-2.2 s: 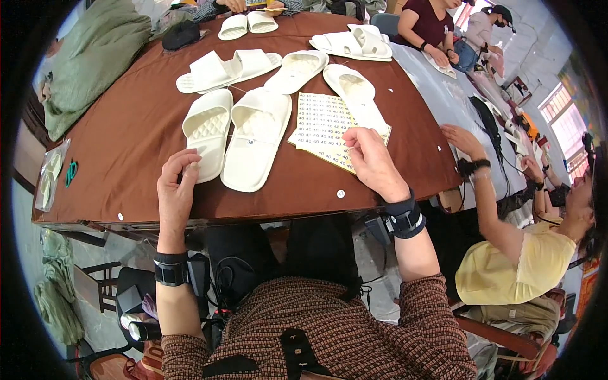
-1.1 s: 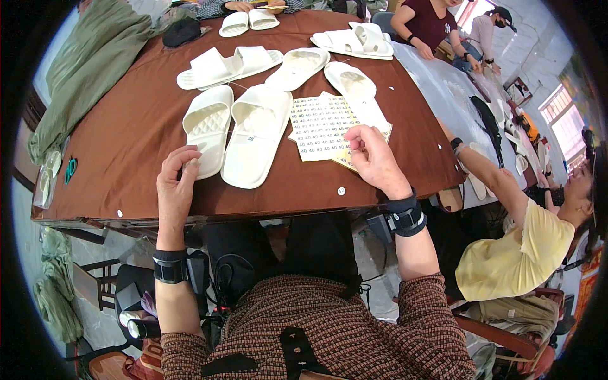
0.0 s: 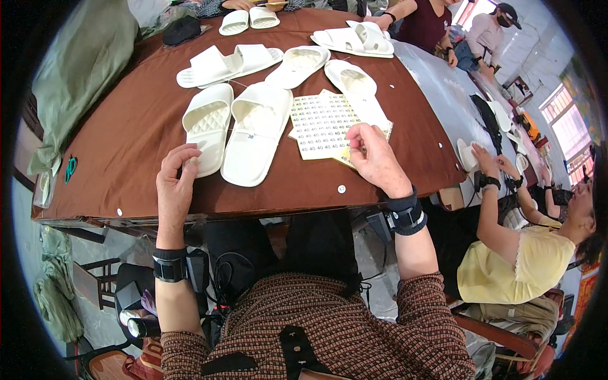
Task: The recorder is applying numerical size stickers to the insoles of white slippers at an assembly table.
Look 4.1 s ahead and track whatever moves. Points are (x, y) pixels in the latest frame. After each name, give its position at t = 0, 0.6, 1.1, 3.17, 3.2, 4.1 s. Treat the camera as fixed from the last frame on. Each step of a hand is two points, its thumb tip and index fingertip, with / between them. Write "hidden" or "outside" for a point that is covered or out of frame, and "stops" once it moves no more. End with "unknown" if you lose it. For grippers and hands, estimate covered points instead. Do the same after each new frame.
left hand: (193, 162)/(197, 155) (193, 162)/(196, 154) (195, 165)/(196, 149) (203, 164)/(209, 153) stops
right hand: (354, 148)/(352, 137) (359, 145)/(357, 134) (351, 130)/(353, 115) (255, 122)/(248, 117) (260, 122)/(252, 117) (349, 126)/(344, 121)

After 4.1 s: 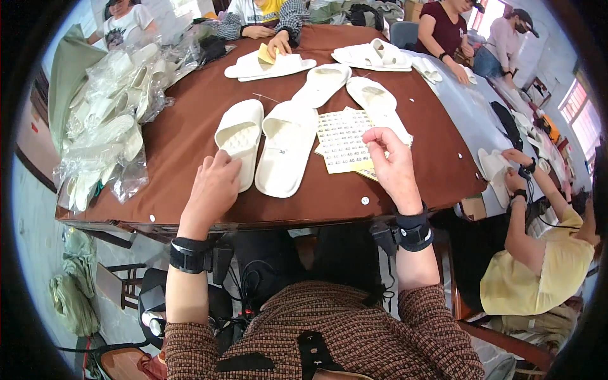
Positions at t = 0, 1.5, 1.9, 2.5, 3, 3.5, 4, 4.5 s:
white slipper marked 40: (238, 140) (238, 140) (241, 147) (213, 165) (230, 181) stops
white slipper marked 38: (286, 148) (286, 148) (286, 148) (293, 163) (281, 190) stops
left hand: (232, 177)/(236, 169) (218, 166)/(218, 156) (222, 140)/(220, 138) (192, 155)/(197, 162) (219, 172)/(220, 155) (223, 182)/(214, 157) (216, 184)/(213, 157) (212, 185)/(209, 159)
right hand: (370, 142)/(366, 137) (374, 120)/(370, 116) (324, 129)/(321, 115) (305, 135)/(292, 119) (306, 159)/(288, 143) (305, 171)/(292, 150) (306, 168)/(294, 145) (306, 177)/(296, 162)

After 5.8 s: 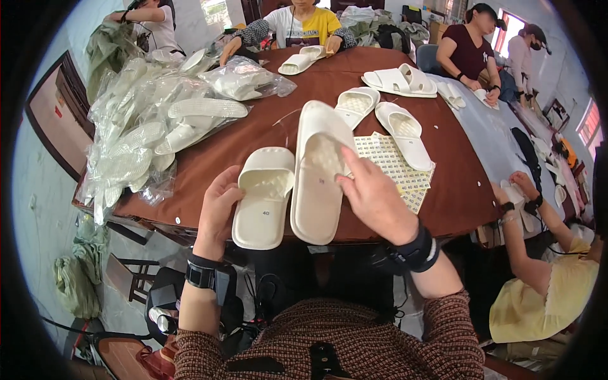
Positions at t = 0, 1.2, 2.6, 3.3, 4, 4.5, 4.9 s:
white slipper marked 40: (263, 198) (439, 123) (432, 122) stops
white slipper marked 38: (321, 173) (454, 119) stops
white slipper marked 42: hidden hidden hidden (195, 153) (195, 153) (192, 153) (187, 139)
white slipper marked 38: (208, 109) (208, 109) (195, 120) (214, 123) (214, 123) (211, 119) (188, 117)
clear plastic bag: (186, 119) (186, 119) (160, 96) (125, 117) (146, 152) stops
left hand: (244, 189)/(243, 167) (434, 123)/(430, 96) (130, 49)/(127, 52) (80, 95)/(78, 98) (151, 166)/(153, 162) (162, 152)/(163, 152) (159, 147)/(161, 146)
right hand: (343, 179)/(347, 146) (474, 130)/(472, 118) (402, 142)/(396, 130) (372, 140)/(363, 125) (234, 159)/(228, 152) (213, 142)/(208, 135) (210, 108)/(203, 109)

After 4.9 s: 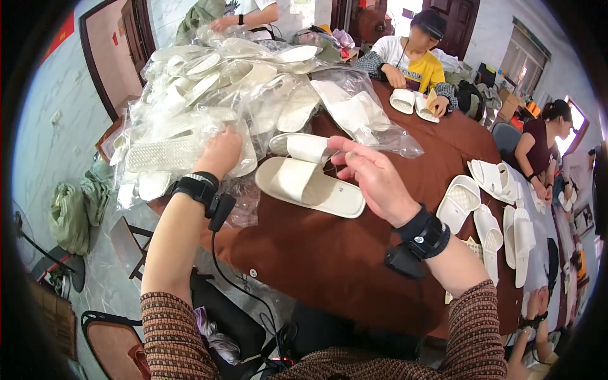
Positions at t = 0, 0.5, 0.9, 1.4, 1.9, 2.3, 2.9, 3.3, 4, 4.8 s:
white slipper marked 42: (310, 188) (373, 230) (422, 255) (423, 261) (419, 259) (424, 259) (438, 297) (397, 330) (422, 277) (446, 267)
white slipper marked 38: (309, 148) (355, 183) (408, 213) (397, 210) (402, 211) (407, 213) (452, 263) (464, 294) (411, 306) (398, 276)
clear plastic bag: (209, 136) (207, 140) (203, 152) (214, 144) (295, 211) (323, 256) stops
plastic-wrapped white slippers: (168, 155) (168, 155) (163, 155) (167, 116) (256, 168) (265, 175) stops
left hand: (232, 146)/(233, 144) (224, 160)/(231, 150) (129, 162)/(123, 163) (130, 111)/(133, 113) (240, 167)/(249, 148) (282, 229)/(301, 209) (364, 293)/(370, 275) (316, 254)/(332, 243) (351, 233)/(368, 228) (385, 280)/(383, 249)
right hand: (347, 155)/(330, 144) (420, 167)/(395, 151) (460, 182)/(441, 167) (450, 203)/(433, 191) (443, 209)/(428, 195) (452, 205)/(435, 192) (517, 255)/(493, 223) (512, 280)/(495, 253) (448, 311)/(463, 284) (449, 299)/(470, 267)

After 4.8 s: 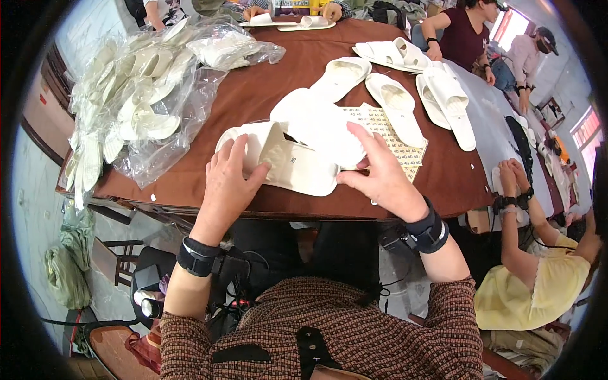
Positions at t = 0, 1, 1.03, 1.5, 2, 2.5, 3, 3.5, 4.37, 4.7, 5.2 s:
white slipper marked 42: (318, 128) (306, 148) (305, 150) (302, 153) (299, 150) (291, 150) stops
white slipper marked 38: (277, 160) (259, 174) (258, 175) (235, 161) stops
left hand: (263, 167)/(246, 135) (232, 164)/(234, 135) (231, 164)/(234, 136) (253, 185)/(258, 157) (293, 200)/(287, 167) (286, 192)/(279, 171) (289, 188)/(282, 171) (291, 190)/(282, 172) unknown
right hand: (347, 166)/(354, 121) (342, 182)/(340, 155) (340, 186)/(338, 157) (329, 199)/(326, 173) (322, 200)/(324, 176) (316, 170)/(313, 157) (319, 165)/(311, 151) (316, 169)/(308, 151) (313, 169)/(308, 151) (308, 165)/(303, 148) (297, 167)/(292, 157)

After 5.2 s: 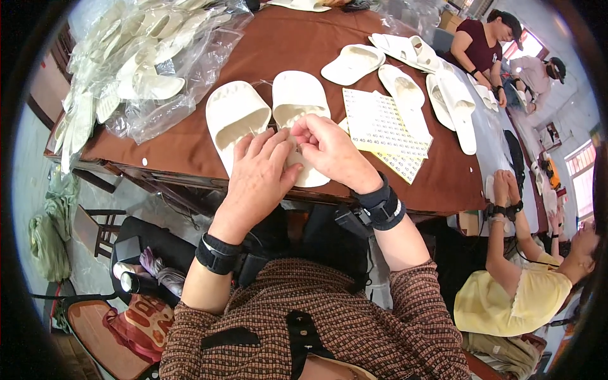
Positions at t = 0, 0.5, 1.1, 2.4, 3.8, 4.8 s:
right hand: (303, 144)/(299, 133) (302, 144)/(297, 132) (301, 139)/(297, 130) (307, 136)/(300, 125) stops

